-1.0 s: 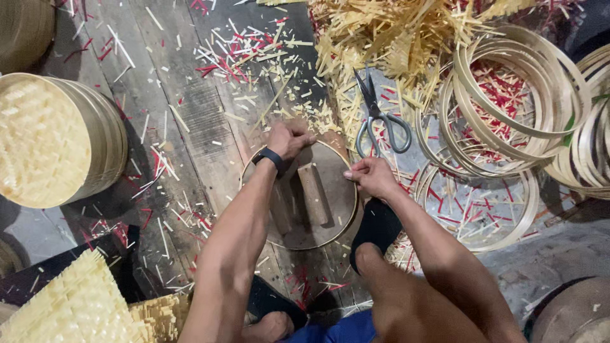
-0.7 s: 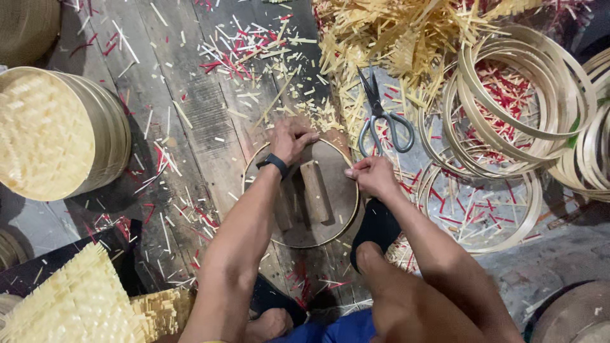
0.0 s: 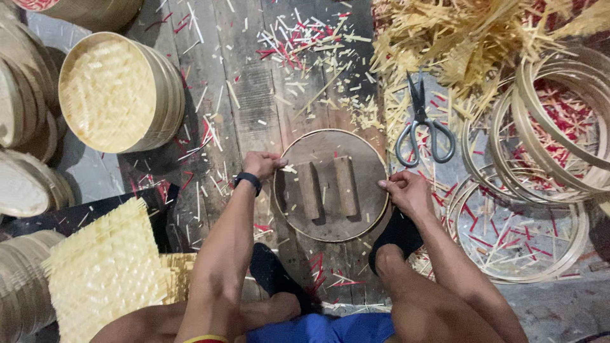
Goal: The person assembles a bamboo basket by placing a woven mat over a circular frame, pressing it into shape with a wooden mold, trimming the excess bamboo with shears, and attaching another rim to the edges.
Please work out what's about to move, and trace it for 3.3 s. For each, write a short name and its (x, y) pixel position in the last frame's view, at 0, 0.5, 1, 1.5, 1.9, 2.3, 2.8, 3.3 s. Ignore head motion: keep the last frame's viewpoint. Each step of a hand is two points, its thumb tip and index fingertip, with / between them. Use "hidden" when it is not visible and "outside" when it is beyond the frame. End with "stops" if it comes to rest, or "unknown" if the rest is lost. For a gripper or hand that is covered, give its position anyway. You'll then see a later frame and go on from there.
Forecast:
round wooden mold with two handles: (332, 186) (330, 183) (342, 158) (343, 158) (333, 148) (365, 154) (368, 179) (359, 158)
round woven bamboo basket tray: (332, 186) (330, 183) (342, 158) (343, 158) (332, 149) (365, 144) (339, 133) (270, 134)
left hand: (285, 162)/(281, 160) (278, 195)/(279, 199) (313, 204)/(309, 204) (318, 206)/(317, 207) (298, 186)/(290, 169) (344, 181)/(331, 142) (304, 130)/(300, 113) (182, 112)/(195, 128)
right hand: (382, 184)/(391, 183) (380, 181)/(389, 179) (394, 176)/(394, 176) (397, 173)/(400, 173) (383, 165)/(394, 155) (351, 169)/(351, 166) (390, 192)/(391, 175) (389, 181)/(375, 175)

